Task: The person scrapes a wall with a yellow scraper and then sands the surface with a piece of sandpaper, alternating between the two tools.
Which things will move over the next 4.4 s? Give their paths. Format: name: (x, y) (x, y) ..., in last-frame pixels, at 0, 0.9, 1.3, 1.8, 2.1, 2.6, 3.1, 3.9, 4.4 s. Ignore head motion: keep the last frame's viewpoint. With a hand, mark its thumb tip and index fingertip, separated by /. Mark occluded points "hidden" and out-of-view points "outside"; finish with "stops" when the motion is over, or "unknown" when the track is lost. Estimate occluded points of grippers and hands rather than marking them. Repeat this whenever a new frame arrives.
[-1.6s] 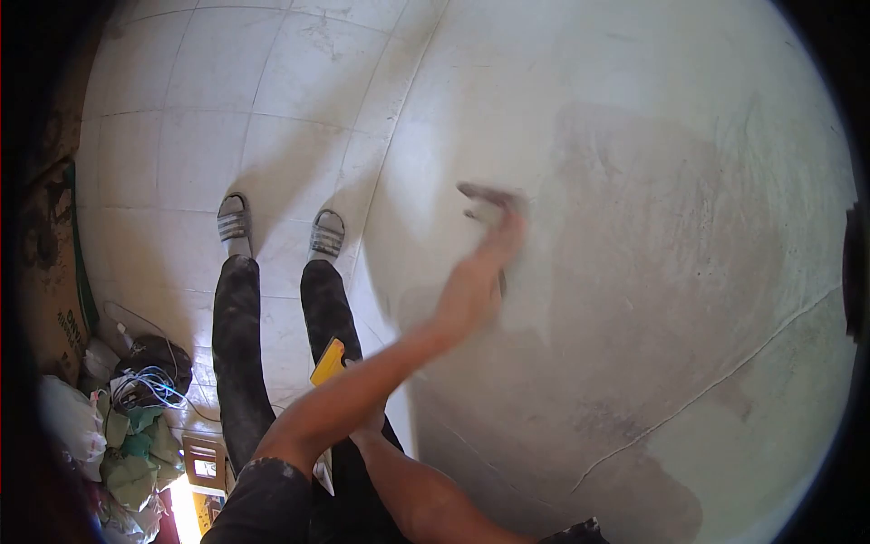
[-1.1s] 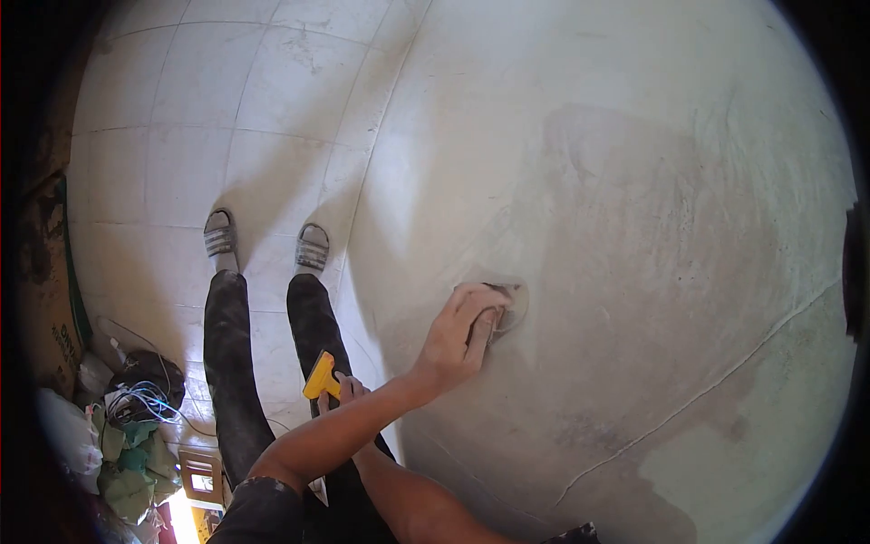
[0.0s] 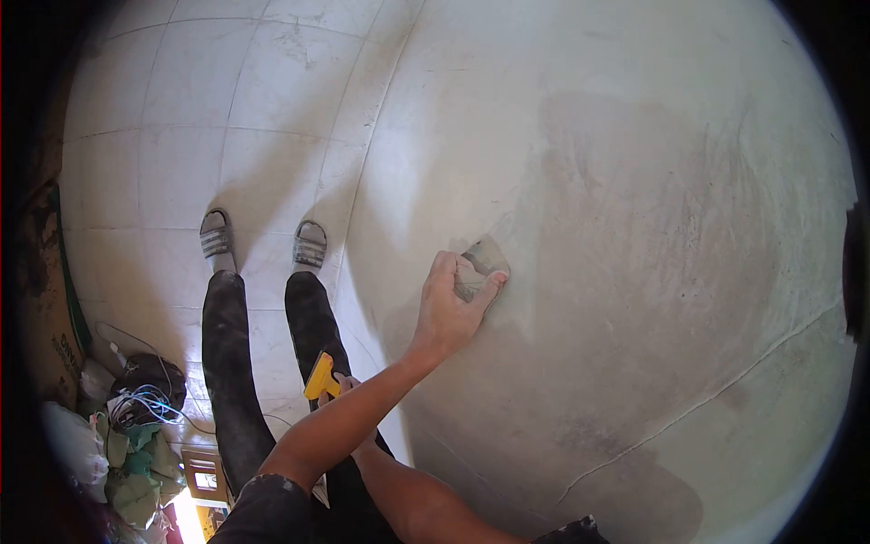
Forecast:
yellow scraper: (324, 379) (331, 356) (327, 350) (326, 352) (325, 360) stops
piece of sandpaper: (480, 268) (468, 210) (467, 195) (463, 193) (463, 200) (462, 202) (465, 186) (478, 181) (478, 173)
left hand: (496, 273)/(469, 272) (496, 205)/(457, 217) (499, 203)/(459, 219) (495, 190)/(455, 213) (495, 195)/(455, 215) (491, 193)/(451, 210) (495, 190)/(454, 205) (510, 185)/(466, 208) (506, 181)/(465, 204)
right hand: (338, 406)/(348, 381) (383, 424)/(376, 385) (392, 429)/(383, 391) (407, 460)/(389, 423) (389, 467)/(378, 446) (382, 472)/(374, 445) (393, 470)/(387, 438) (371, 458)/(373, 425) (351, 447)/(357, 414)

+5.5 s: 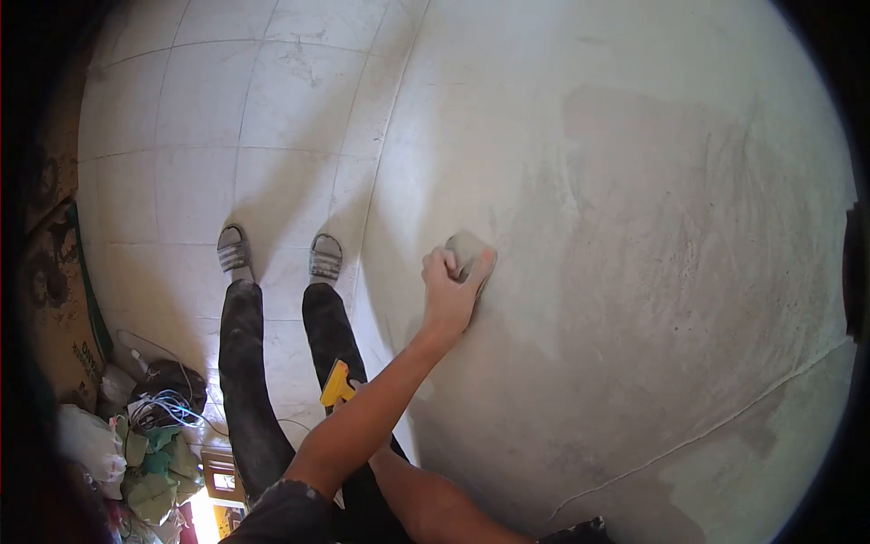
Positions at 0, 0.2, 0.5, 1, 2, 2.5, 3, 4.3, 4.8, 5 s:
yellow scraper: (337, 386) (335, 379) (334, 381) (334, 382) (314, 383) (297, 477) hidden hidden hidden hidden
piece of sandpaper: (466, 253) (469, 214) (465, 223) (464, 220) (256, 408) hidden hidden hidden hidden hidden
left hand: (489, 242)/(453, 259) (492, 217)/(454, 233) (488, 221)/(451, 239) (488, 224)/(449, 239) (258, 379)/(261, 381) unknown
right hand: (342, 420)/(351, 397) (343, 419)/(352, 395) (345, 422)/(353, 398) (341, 424)/(353, 399) (321, 402)/(335, 383) (300, 491)/(307, 473) unknown

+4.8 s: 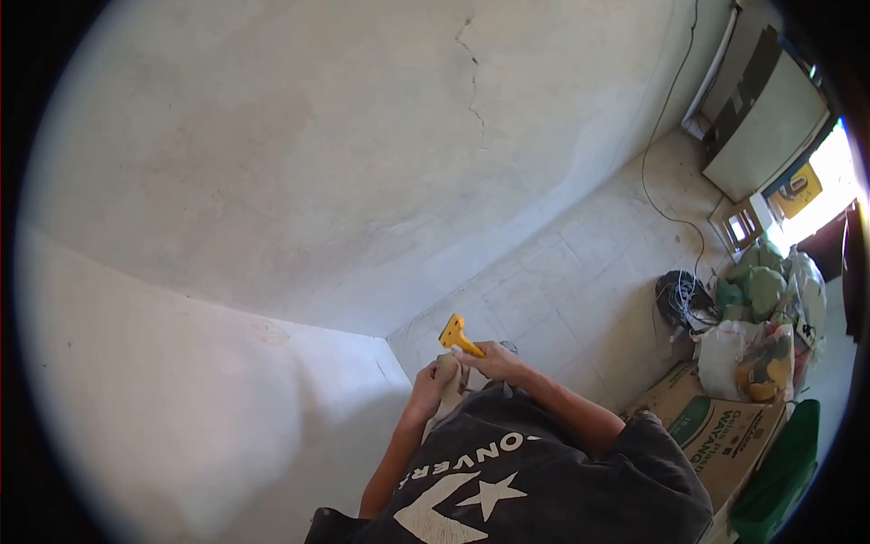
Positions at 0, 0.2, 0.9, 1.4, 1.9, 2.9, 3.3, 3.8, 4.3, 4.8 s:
yellow scraper: (457, 336) (461, 313) (456, 282) (489, 294) (461, 280) (456, 292) (450, 303) (446, 309) stops
piece of sandpaper: (450, 377) (452, 356) (488, 302) (513, 298) (495, 280) (502, 285) (473, 251) (480, 232) stops
left hand: (453, 363)/(451, 359) (443, 348)/(448, 340) (481, 281)/(478, 287) (514, 297)/(510, 302) (479, 282)/(479, 294) (462, 303)/(460, 299) (458, 320)/(456, 305) (451, 322)/(449, 313) stops
right hand: (460, 350)/(464, 361) (470, 317)/(458, 341) (506, 289)/(497, 293) (522, 287)/(521, 282) (477, 307)/(494, 273) (503, 286)/(499, 283) (470, 255)/(474, 251) (468, 240)/(484, 231) stops

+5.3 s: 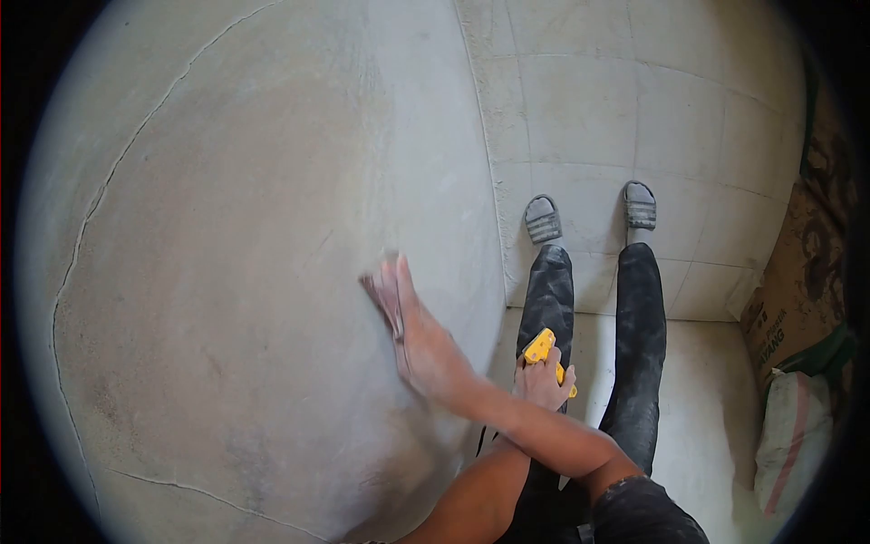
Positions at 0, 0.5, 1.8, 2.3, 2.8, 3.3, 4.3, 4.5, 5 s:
piece of sandpaper: (381, 290) (380, 308) (368, 320) (387, 179) (362, 360) (350, 219) (396, 286) (404, 329) (397, 301)
right hand: (403, 320)/(411, 251) (405, 330)/(405, 259) (389, 339)/(386, 273) (393, 233)/(387, 180) (369, 348)/(344, 311) (345, 311)/(320, 263) (393, 346)/(378, 302) (395, 344)/(391, 294) (397, 333)/(396, 281)

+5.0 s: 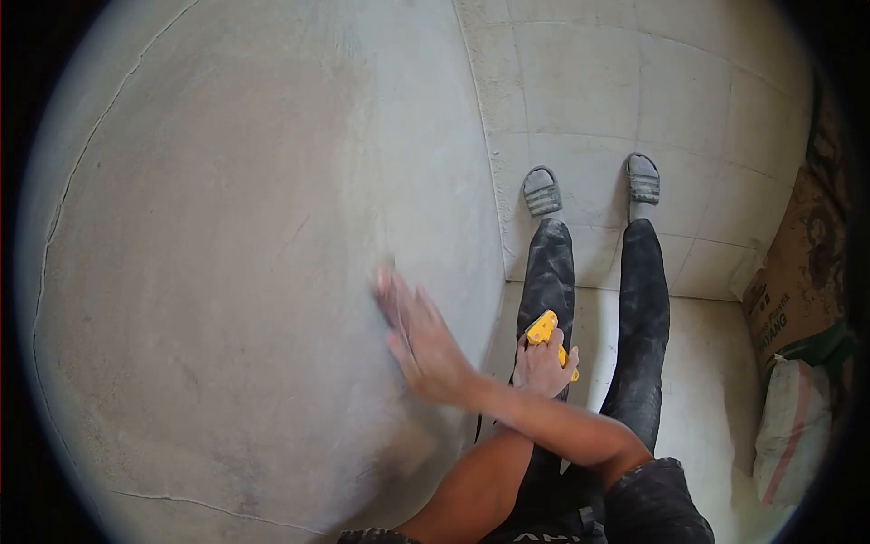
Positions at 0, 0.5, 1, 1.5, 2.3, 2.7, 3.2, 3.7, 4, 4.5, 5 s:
piece of sandpaper: (387, 290) (390, 262) (383, 258) (391, 328) (390, 271) (388, 310) (389, 286) (385, 260) (384, 256) (389, 261) (381, 175)
right hand: (389, 324)/(385, 267) (395, 312)/(414, 247) (389, 309)/(407, 247) (395, 331)/(403, 275) (398, 299)/(414, 241) (400, 315)/(399, 264) (394, 310)/(391, 258) (390, 308)/(387, 257) (387, 297)/(390, 244) (402, 304)/(394, 244) (390, 238)/(390, 178)

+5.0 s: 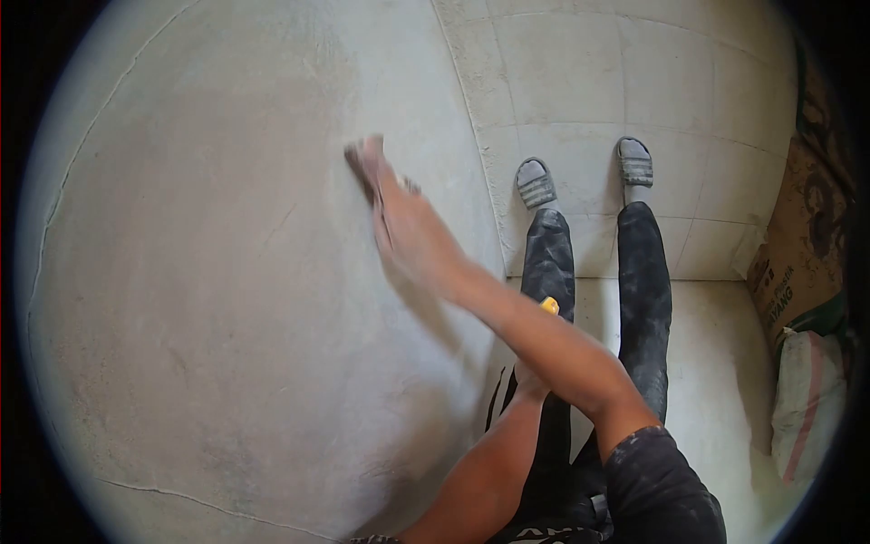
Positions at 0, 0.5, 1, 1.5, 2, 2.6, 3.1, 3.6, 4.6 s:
yellow scraper: (549, 306) (547, 308) (545, 315) (546, 312) (552, 294) (542, 301) (548, 281) stops
piece of sandpaper: (366, 166) (365, 174) (397, 319) (375, 200) (327, 74) (147, 295) (60, 130) (208, 55) (305, 93)
right hand: (378, 228)/(374, 169) (369, 226)/(374, 166) (399, 326)/(386, 278) (374, 260)/(361, 208) (320, 132)/(322, 89) (178, 292)/(116, 255) unknown

